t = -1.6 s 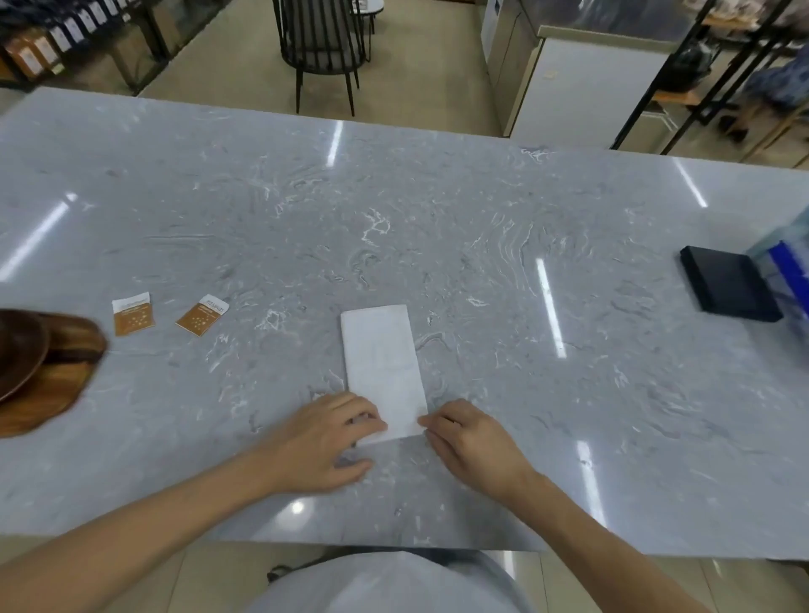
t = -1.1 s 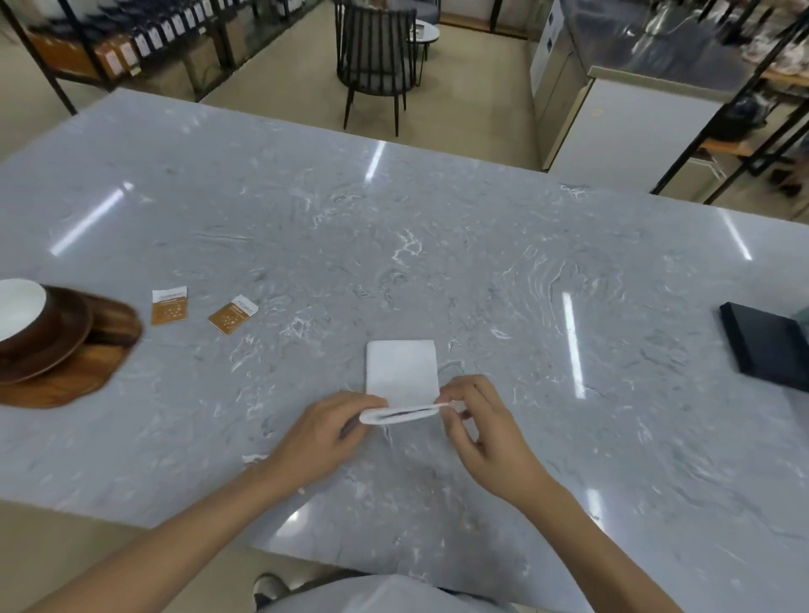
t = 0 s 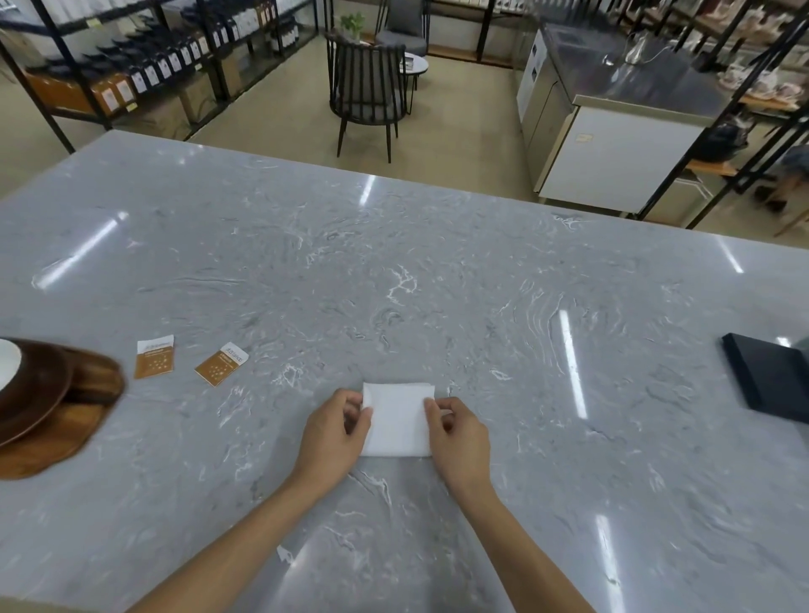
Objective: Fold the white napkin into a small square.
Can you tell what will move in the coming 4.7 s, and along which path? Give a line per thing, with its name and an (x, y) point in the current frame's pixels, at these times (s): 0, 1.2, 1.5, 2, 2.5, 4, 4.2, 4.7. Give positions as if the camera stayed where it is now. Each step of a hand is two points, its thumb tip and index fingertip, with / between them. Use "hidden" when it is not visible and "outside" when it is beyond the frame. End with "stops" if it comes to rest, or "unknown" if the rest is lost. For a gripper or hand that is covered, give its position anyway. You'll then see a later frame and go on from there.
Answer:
white napkin: (398, 420) (393, 416) (397, 416) (402, 413) (403, 420) (403, 418) (403, 419) (409, 399)
left hand: (368, 411)/(362, 408) (372, 455)/(377, 426) (376, 451)/(393, 425) (389, 443)/(380, 390) (377, 388)/(379, 380) (397, 447)/(396, 393) (375, 464)/(386, 423) (385, 406)/(390, 389)
right hand: (432, 402)/(430, 413) (416, 443)/(414, 421) (416, 452)/(414, 423) (412, 446)/(417, 412) (443, 394)/(446, 380) (408, 440)/(418, 391) (424, 465)/(419, 430) (434, 411)/(433, 392)

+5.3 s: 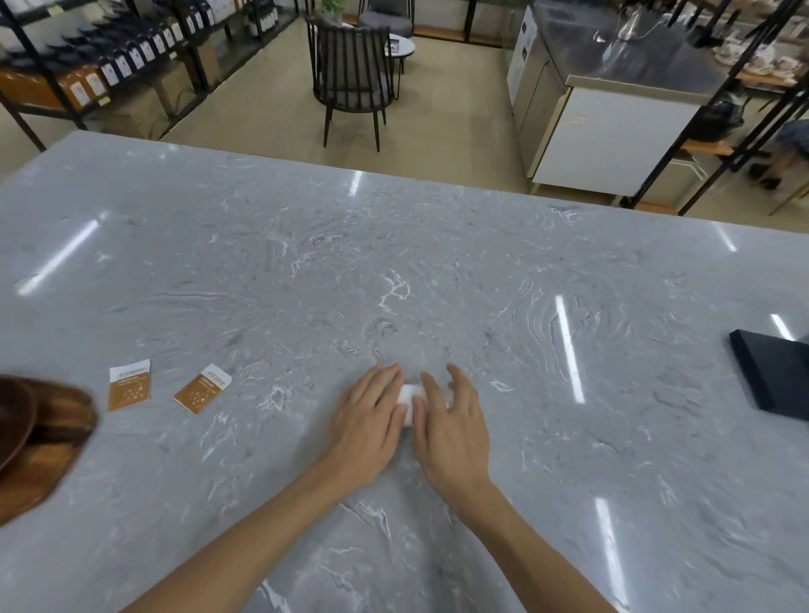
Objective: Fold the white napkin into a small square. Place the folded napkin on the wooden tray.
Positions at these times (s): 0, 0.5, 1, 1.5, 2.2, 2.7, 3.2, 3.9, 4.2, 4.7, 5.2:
white napkin: (410, 404) (408, 403) (407, 404) (376, 423) (66, 552) outside outside outside outside outside outside
left hand: (398, 403)/(399, 377) (401, 409)/(391, 367) (399, 407)/(379, 364) (367, 436)/(341, 398) (19, 565)/(39, 525) outside outside outside outside outside outside
right hand: (422, 402)/(427, 378) (417, 410)/(430, 372) (418, 397)/(422, 409) (380, 412)/(390, 408) (93, 528)/(104, 503) outside outside outside outside outside outside

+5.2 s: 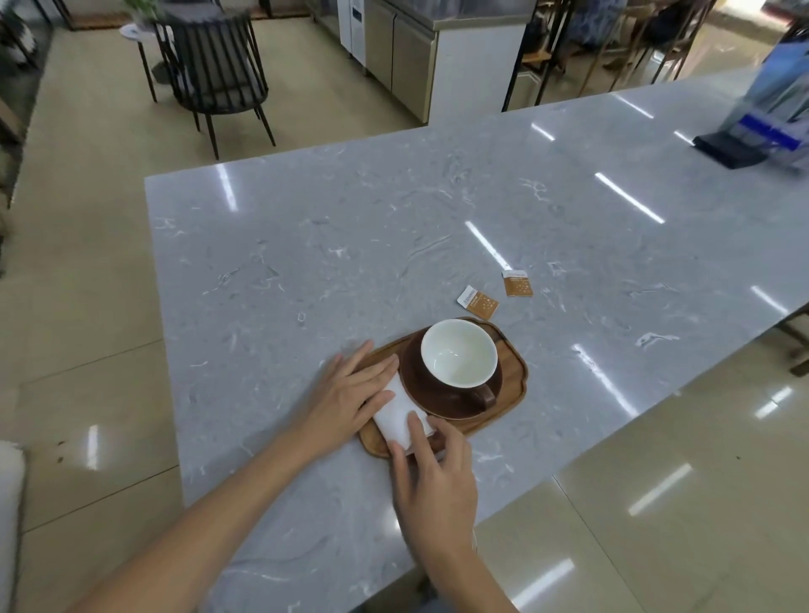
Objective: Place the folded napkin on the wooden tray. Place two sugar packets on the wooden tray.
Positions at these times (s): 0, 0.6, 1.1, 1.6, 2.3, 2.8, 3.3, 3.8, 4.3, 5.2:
orange and white sugar packet: (478, 302) (478, 302) (478, 302) (471, 302) (450, 265) (474, 266) (516, 273) (551, 307) (562, 360) (523, 355)
orange and white sugar packet: (517, 283) (517, 283) (517, 283) (517, 283) (515, 284) (516, 287) (542, 266) (547, 309) (558, 361) (517, 357)
left hand: (388, 391)/(395, 361) (380, 361)/(383, 326) (411, 306)/(408, 291) (444, 292)/(438, 290) (455, 267)/(458, 256) (477, 265)/(479, 251) (510, 273)/(519, 260) (555, 314)/(547, 294) (558, 376)/(550, 355) (529, 380)/(517, 371)
right hand: (394, 452)/(410, 424) (466, 406)/(456, 391) (495, 297)/(494, 288) (478, 297)/(480, 304) (524, 265)/(526, 261) (524, 288)/(529, 285) (561, 251)/(551, 254) (560, 291)/(552, 278) (579, 347)/(565, 340) (527, 334)/(527, 340)

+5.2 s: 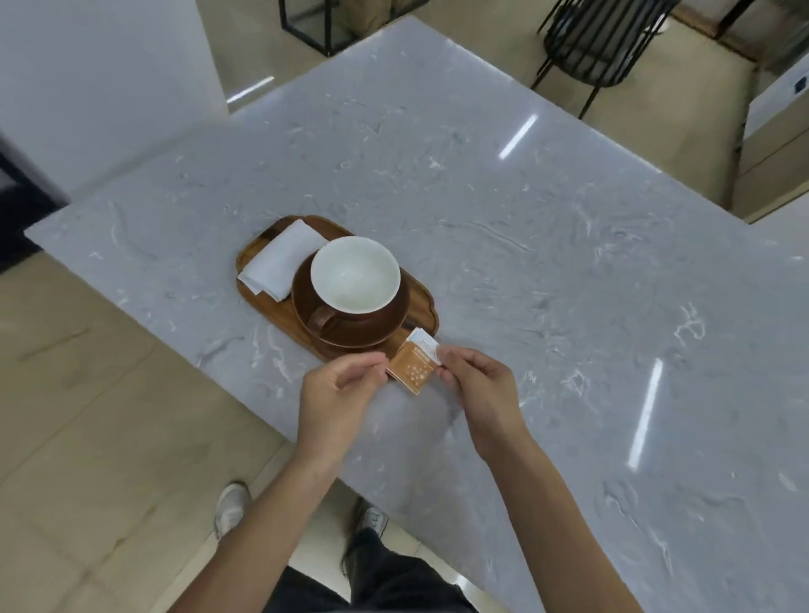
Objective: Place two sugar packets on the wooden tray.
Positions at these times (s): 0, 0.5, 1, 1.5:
orange and white sugar packet: (413, 359) (407, 343) stops
orange and white sugar packet: (416, 361) (410, 345) stops
right hand: (440, 352)/(433, 356) (438, 331)/(435, 337) (429, 335)/(425, 330) (425, 353)/(420, 347)

